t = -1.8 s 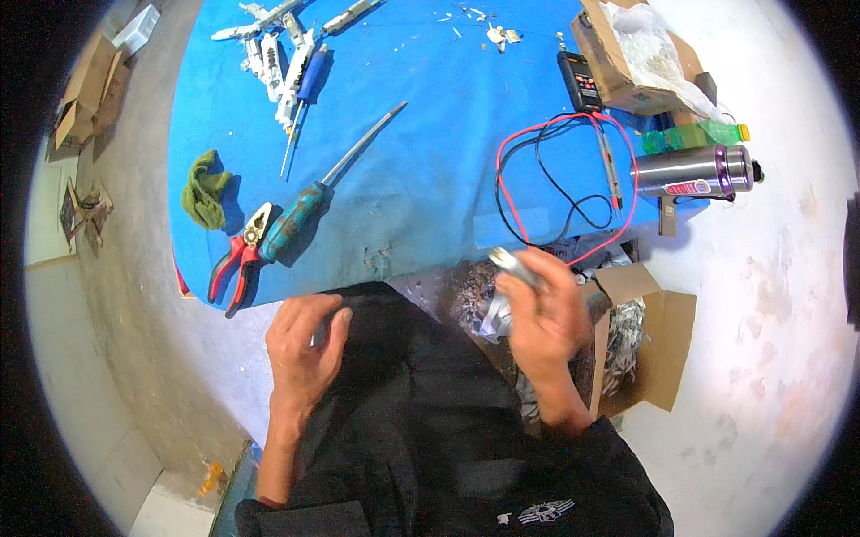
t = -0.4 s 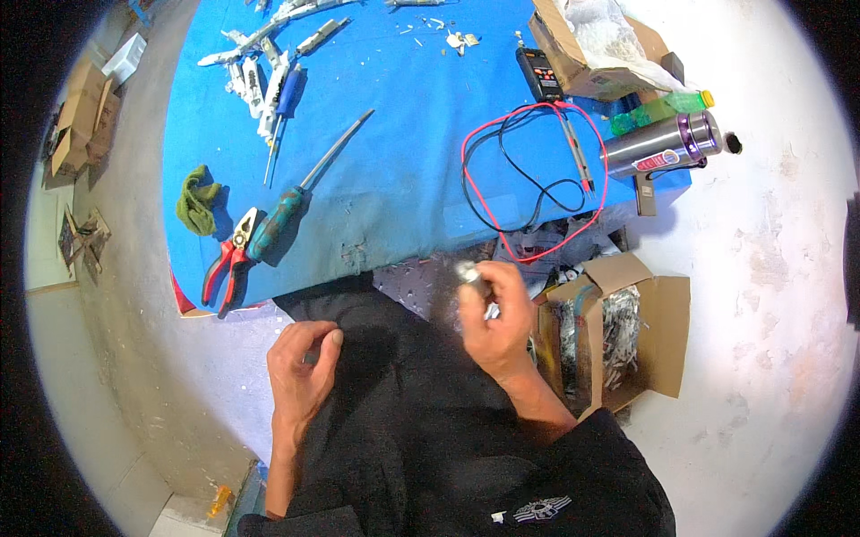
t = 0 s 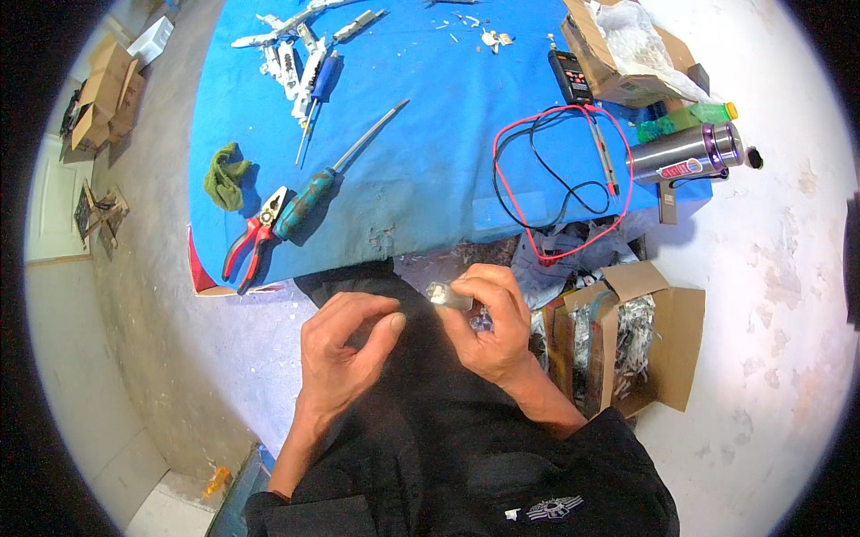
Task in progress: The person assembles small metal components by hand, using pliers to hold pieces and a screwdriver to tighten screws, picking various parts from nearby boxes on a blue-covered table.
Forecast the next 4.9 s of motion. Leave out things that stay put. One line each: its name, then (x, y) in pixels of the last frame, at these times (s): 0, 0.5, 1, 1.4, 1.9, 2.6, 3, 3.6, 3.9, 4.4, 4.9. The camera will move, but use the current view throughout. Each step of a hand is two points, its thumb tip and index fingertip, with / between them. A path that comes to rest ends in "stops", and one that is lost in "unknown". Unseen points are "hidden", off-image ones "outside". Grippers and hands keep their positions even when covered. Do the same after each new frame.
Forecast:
small gray metal component with white end: (450, 297) (442, 299) (469, 252) (446, 182) (437, 190) (435, 181) (428, 182) (446, 174) (426, 256) (435, 311) (431, 323)
blue-handled screwdriver: (318, 99) (318, 99) (318, 99) (318, 99) (318, 99) (337, 92) (337, 91) (268, 245) (285, 334) (316, 381) (323, 389)
left hand: (392, 318)/(389, 309) (396, 315)/(392, 302) (303, 278)/(296, 267) (284, 161)/(275, 152) (329, 92)/(311, 88) (328, 105)/(321, 89) (324, 106)/(321, 98) (230, 255)/(221, 233) (255, 373)/(247, 343) (294, 414)/(277, 405) (304, 420)/(285, 412)
right hand: (438, 305)/(457, 282) (433, 304)/(450, 286) (457, 263)/(474, 238) (436, 193)/(448, 169) (430, 196)/(442, 175) (424, 186)/(438, 167) (421, 187)/(435, 168) (434, 179)/(447, 164) (412, 263)/(422, 241) (417, 322)/(427, 296) (412, 334)/(423, 306)

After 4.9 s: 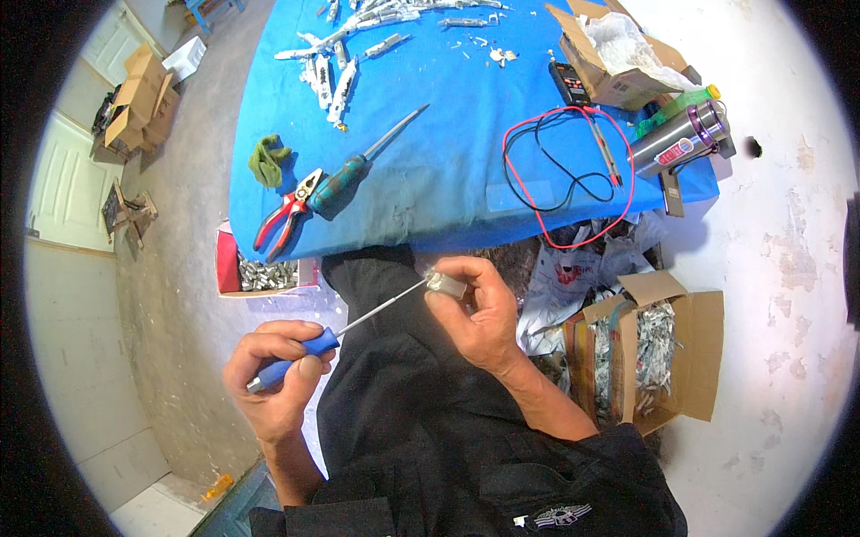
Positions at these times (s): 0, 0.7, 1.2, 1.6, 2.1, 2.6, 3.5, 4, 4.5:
blue-handled screwdriver: (336, 336) (341, 336) (345, 344) (345, 342) (344, 341) (353, 345) (347, 340) (357, 340) (355, 337)
left hand: (311, 357)/(294, 352) (320, 358)/(303, 354) (328, 369)/(310, 366) (325, 368)/(307, 364) (324, 367)/(307, 363) (328, 371)/(320, 370) (326, 362)/(314, 360) (342, 366)/(328, 361) (336, 360)/(325, 358)

